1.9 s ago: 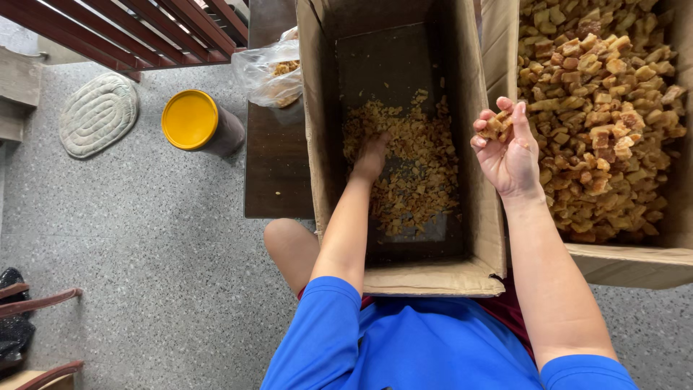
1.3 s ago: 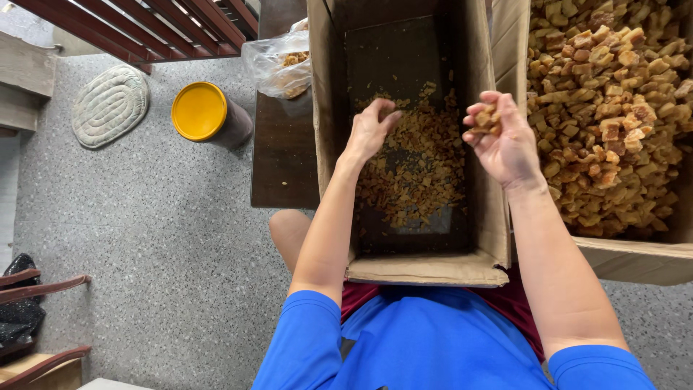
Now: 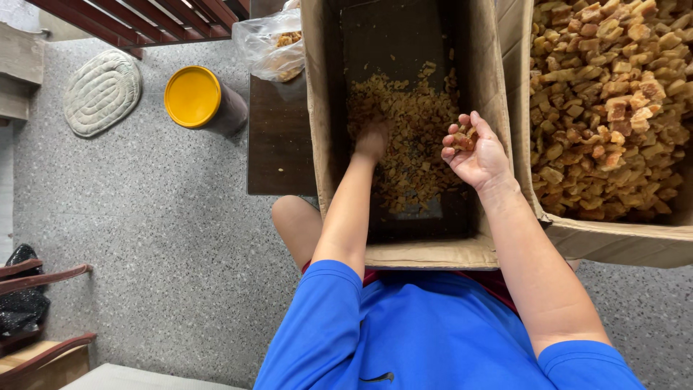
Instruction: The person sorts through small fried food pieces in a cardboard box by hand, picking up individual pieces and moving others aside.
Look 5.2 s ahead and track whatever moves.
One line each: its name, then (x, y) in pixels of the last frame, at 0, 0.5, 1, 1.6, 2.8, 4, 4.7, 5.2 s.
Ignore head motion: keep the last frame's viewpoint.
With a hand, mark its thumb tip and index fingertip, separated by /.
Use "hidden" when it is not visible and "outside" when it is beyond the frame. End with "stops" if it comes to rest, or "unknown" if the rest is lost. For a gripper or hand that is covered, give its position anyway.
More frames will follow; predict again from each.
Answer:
handful of golden fried cubes: (463, 138) (466, 137) (467, 136) (466, 137) (463, 138) (470, 128) (504, 118) (486, 119)
left hand: (380, 131)/(385, 128) (365, 139)/(369, 133) (362, 139)/(366, 139) (371, 161)/(375, 151) (397, 121)/(373, 124) (389, 228)/(385, 230) (441, 231)/(450, 223) (375, 109)/(384, 97)
right hand: (475, 113)/(465, 120) (478, 111)/(467, 119) (477, 112)/(468, 119) (477, 112)/(468, 119) (477, 113)/(465, 118) (483, 100)/(468, 113) (530, 94)/(514, 96) (509, 92)/(490, 102)

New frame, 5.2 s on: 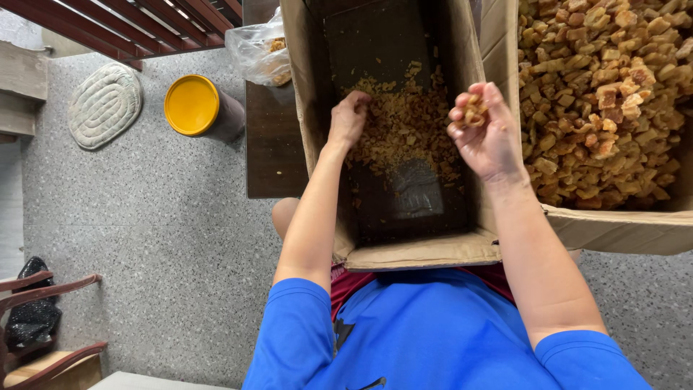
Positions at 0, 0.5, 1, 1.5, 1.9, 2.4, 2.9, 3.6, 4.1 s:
handful of golden fried cubes: (472, 112) (455, 130) (446, 129) (457, 130) stops
left hand: (367, 107)/(375, 95) (396, 146)/(397, 141) (425, 121)/(428, 95) (395, 152)/(399, 135) (378, 124)/(386, 123) (417, 109)/(417, 95) (407, 150)/(410, 147) (387, 148)/(390, 138) (387, 135)/(385, 129)
right hand: (493, 84)/(475, 95) (469, 101)/(452, 109) (468, 101)/(443, 113) (469, 98)/(452, 111) (465, 98)/(452, 109) (470, 96)/(450, 108) (468, 99)/(454, 112) (467, 99)/(454, 111) (463, 103)/(451, 111)

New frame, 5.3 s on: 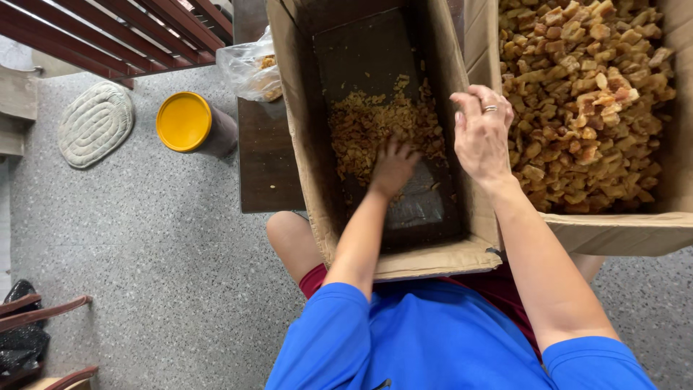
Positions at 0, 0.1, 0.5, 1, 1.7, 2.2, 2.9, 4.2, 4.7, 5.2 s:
left hand: (403, 173)/(418, 154) (379, 164)/(403, 154) (375, 143)/(355, 123) (392, 113)/(381, 107) (359, 133)/(370, 132) (373, 139)/(376, 126) (391, 154)/(381, 147) (410, 116)/(407, 92) (365, 159)/(359, 159) (370, 133)/(375, 128)
right hand: (461, 111)/(457, 97) (469, 113)/(455, 99) (470, 112)/(457, 103) (468, 113)/(456, 104) (467, 109)/(457, 104) (467, 112)/(457, 105) (467, 111)/(458, 106) (442, 106)/(423, 114) (563, 69)/(568, 51) (424, 116)/(414, 109)

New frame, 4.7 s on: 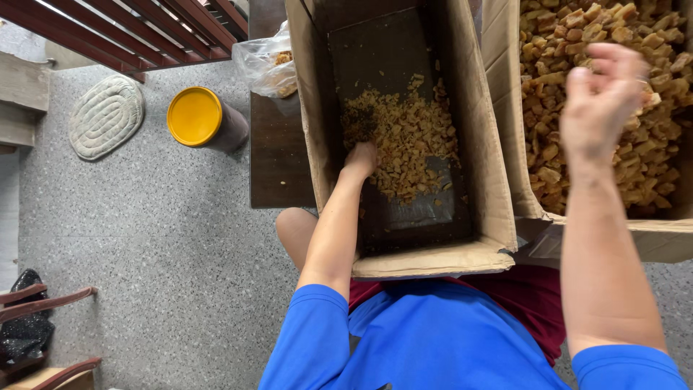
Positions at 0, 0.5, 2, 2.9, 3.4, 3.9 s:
left hand: (375, 159)/(369, 158) (384, 133)/(388, 127) (368, 197)/(367, 194) (372, 175)/(382, 162) (391, 146)/(400, 140) (394, 131)/(391, 116)
right hand: (584, 72)/(590, 54) (437, 117)/(426, 109) (608, 86)/(611, 74) (441, 133)/(436, 127) (448, 130)/(443, 125) (461, 121)/(451, 115)

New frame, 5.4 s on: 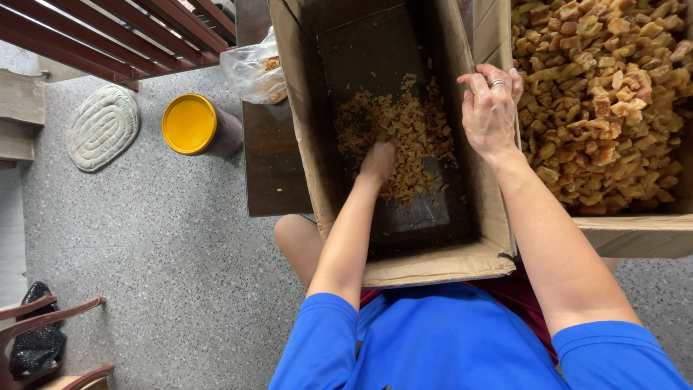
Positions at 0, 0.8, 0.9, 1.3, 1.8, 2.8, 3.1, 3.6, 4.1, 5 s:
left hand: (392, 152)/(396, 148) (502, 48)/(508, 32) (440, 69)/(441, 63) (402, 161)/(399, 138) (389, 93)/(383, 98) (406, 156)/(408, 156) (382, 140)/(389, 137) (414, 136)/(412, 132) (400, 143)/(401, 138) (391, 153)/(405, 137)

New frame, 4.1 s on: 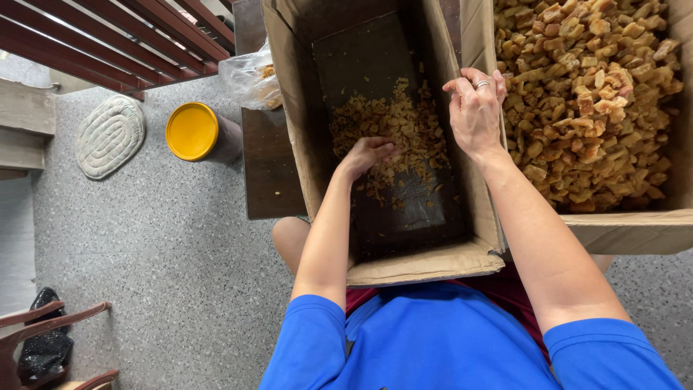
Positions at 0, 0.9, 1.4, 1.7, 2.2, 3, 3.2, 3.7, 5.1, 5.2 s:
left hand: (393, 144)/(394, 140) (386, 155)/(399, 139) (383, 181)/(374, 178) (380, 182)/(383, 177) (459, 50)/(456, 48) (401, 114)/(404, 108) (418, 102)/(416, 94) (404, 112)/(410, 109) (395, 167)/(384, 141) (395, 173)/(390, 153)
right hand: (454, 93)/(448, 89) (460, 91)/(452, 88) (463, 91)/(454, 89) (460, 89)/(453, 88) (461, 85)/(455, 76) (472, 89)/(460, 72) (469, 91)/(459, 73) (470, 87)/(457, 71) (524, 87)/(523, 83) (459, 116)/(448, 109)

